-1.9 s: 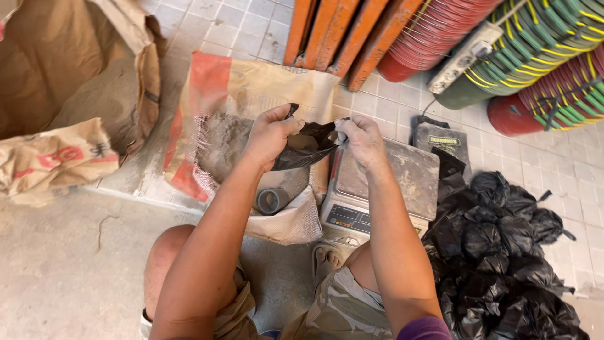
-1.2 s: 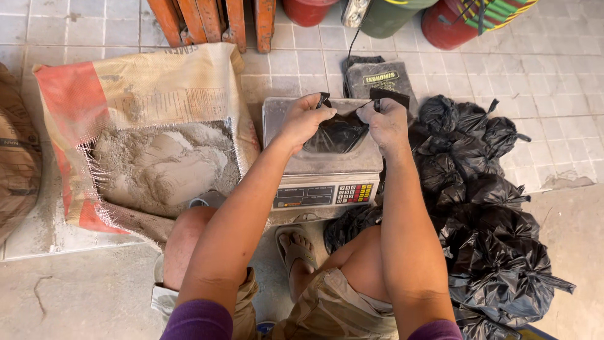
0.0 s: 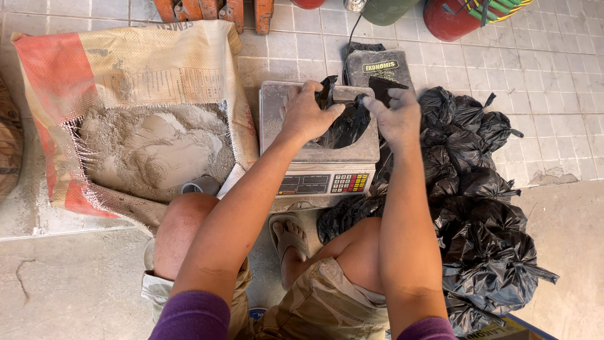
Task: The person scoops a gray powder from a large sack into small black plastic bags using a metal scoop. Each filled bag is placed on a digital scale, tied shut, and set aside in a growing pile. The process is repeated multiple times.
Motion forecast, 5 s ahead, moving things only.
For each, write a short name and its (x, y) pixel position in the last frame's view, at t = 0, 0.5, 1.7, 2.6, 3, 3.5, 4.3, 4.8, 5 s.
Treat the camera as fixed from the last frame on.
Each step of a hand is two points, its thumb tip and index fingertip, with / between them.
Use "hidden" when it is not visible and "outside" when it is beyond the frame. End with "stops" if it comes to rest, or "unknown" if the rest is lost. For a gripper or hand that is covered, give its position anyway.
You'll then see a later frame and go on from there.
small black plastic bag: (343, 123) (341, 122) (338, 129) (329, 135) (325, 133) (331, 122) (333, 135) (323, 132) (325, 134)
left hand: (341, 106)/(322, 91) (338, 94)/(338, 102) (338, 115)/(333, 106) (335, 112)/(339, 113) (342, 97)/(336, 97) (323, 91)/(320, 94) (340, 115)/(340, 111) (333, 98)/(335, 104) (338, 97)/(342, 103)
right hand: (366, 98)/(391, 92) (365, 93)/(364, 92) (352, 90)/(353, 85) (337, 124)/(337, 121) (338, 106)/(343, 105) (369, 121)/(368, 125) (347, 118)/(343, 114) (338, 111)/(344, 108) (340, 113)/(347, 115)

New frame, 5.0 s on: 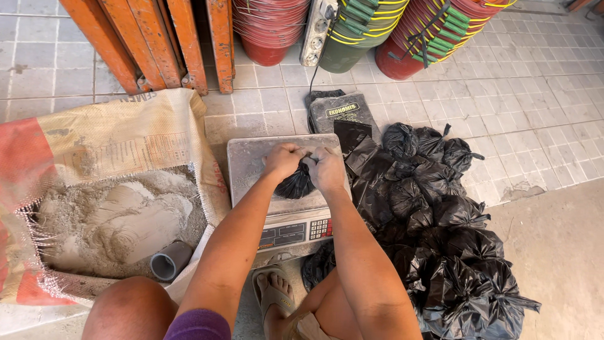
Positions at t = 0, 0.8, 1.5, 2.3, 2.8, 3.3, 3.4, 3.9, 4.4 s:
small black plastic bag: (295, 181) (300, 175) (368, 221) outside outside (352, 337) (355, 338) (356, 333) (350, 323)
left hand: (303, 148)/(307, 152) (291, 180)/(298, 171) (367, 202)/(372, 201) (384, 335)/(387, 330) (363, 335)/(368, 333) (355, 338)/(361, 335) (355, 338)/(362, 335) (348, 339)/(357, 334) outside/(362, 331)
right hand: (308, 160)/(315, 160) (301, 180)/(303, 170) (374, 207)/(379, 201) outside (365, 339)/(367, 339) outside/(366, 337) outside/(368, 339) outside/(369, 339) (360, 328)/(362, 324)

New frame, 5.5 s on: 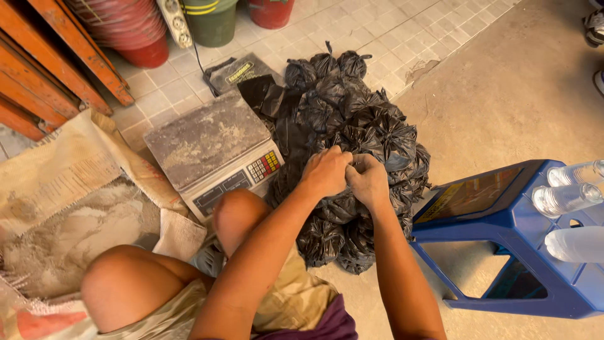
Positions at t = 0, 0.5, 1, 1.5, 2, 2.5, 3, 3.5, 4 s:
small black plastic bag: hidden hidden (279, 127) (280, 125) (283, 120) (196, 132) (76, 193) (28, 239) (8, 215)
left hand: (339, 175)/(348, 166) (297, 120)/(299, 112) (274, 135)/(278, 131) (269, 136)/(274, 128) (270, 127)/(271, 117) (186, 117)/(184, 120) (31, 212)/(39, 216) outside outside
right hand: (349, 166)/(351, 161) (306, 115)/(312, 114) (288, 142)/(295, 143) (293, 132)/(293, 135) (293, 107)/(297, 109) (188, 126)/(193, 129) (65, 189)/(76, 184) (23, 238)/(32, 227) (30, 193)/(31, 193)

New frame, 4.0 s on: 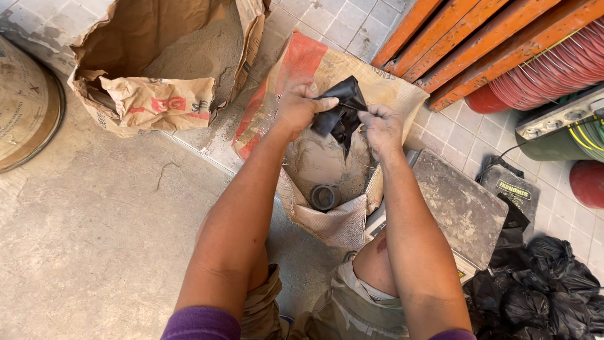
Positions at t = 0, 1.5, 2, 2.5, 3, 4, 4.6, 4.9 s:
small black plastic bag: (342, 111) (346, 128) (339, 128) (330, 127) (310, 144) (308, 122) (306, 115) (310, 117)
gray cylindrical scoop: (325, 196) (325, 196) (325, 196) (325, 198) (319, 203) hidden (303, 168) (329, 159)
left hand: (338, 99)/(319, 99) (328, 110)/(333, 102) (315, 120)/(318, 103) (301, 112)/(314, 105) (303, 131)/(309, 123) (291, 115)/(298, 99) (292, 113)/(292, 93) (297, 125)/(297, 103)
right hand: (361, 112)/(361, 113) (348, 136)/(356, 124) (319, 132)/(349, 132) (327, 184)/(340, 179) (319, 208)/(324, 192) (286, 168)/(297, 173) (304, 157)/(312, 160) (334, 156)/(335, 159)

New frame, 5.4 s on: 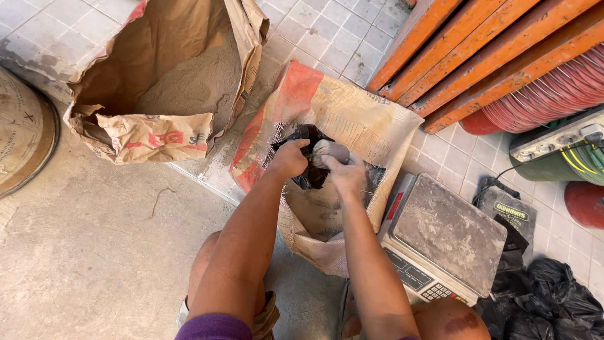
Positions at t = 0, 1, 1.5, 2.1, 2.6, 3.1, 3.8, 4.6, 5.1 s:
small black plastic bag: (308, 157) (313, 151) (321, 152) (336, 153) (337, 198) (309, 199) (308, 198) (303, 197) (300, 198)
gray cylindrical scoop: (330, 155) (333, 209) (326, 200) (318, 188) (370, 214) (316, 194) (331, 174) (313, 159) (291, 159)
left hand: (298, 159)/(308, 141) (315, 151)/(316, 125) (332, 151)/(336, 125) (343, 159)/(346, 131) (331, 206)/(331, 181) (294, 207)/(301, 186) (293, 203)/(293, 191) (297, 208)/(289, 202) (293, 201)/(287, 203)
right hand: (322, 155)/(341, 154) (319, 209)/(348, 210) (295, 177)/(308, 181) (325, 185)/(329, 190) (374, 212)/(376, 214) (309, 200)/(327, 185) (324, 184)/(351, 169) (305, 161)/(328, 164) (289, 150)/(300, 154)

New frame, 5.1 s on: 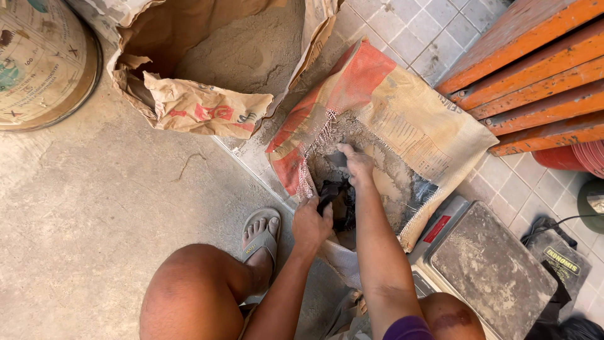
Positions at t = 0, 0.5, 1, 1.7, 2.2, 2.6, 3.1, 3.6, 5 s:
small black plastic bag: (338, 203) (348, 202) (351, 201) (353, 206) (353, 202) (342, 197) (360, 210) (339, 200) (339, 203)
gray cylindrical scoop: (338, 159) (371, 184) (363, 199) (400, 187) (385, 166) (359, 145) (380, 169) (354, 201) (354, 168)
left hand: (330, 205)/(322, 204) (334, 199)/(330, 199) (336, 189)/(338, 193) (333, 191)/(340, 200) (337, 198)/(341, 208) (328, 190)/(335, 197) (341, 195)/(343, 197) (343, 195)/(343, 183) (346, 237)/(340, 234)
right hand: (335, 145)/(344, 151) (383, 187)/(377, 181) (350, 206)/(368, 198) (382, 189)/(409, 191) (371, 151)/(395, 167) (346, 142)/(360, 143) (390, 170)/(390, 173) (343, 218)/(367, 196) (339, 171)/(358, 176)

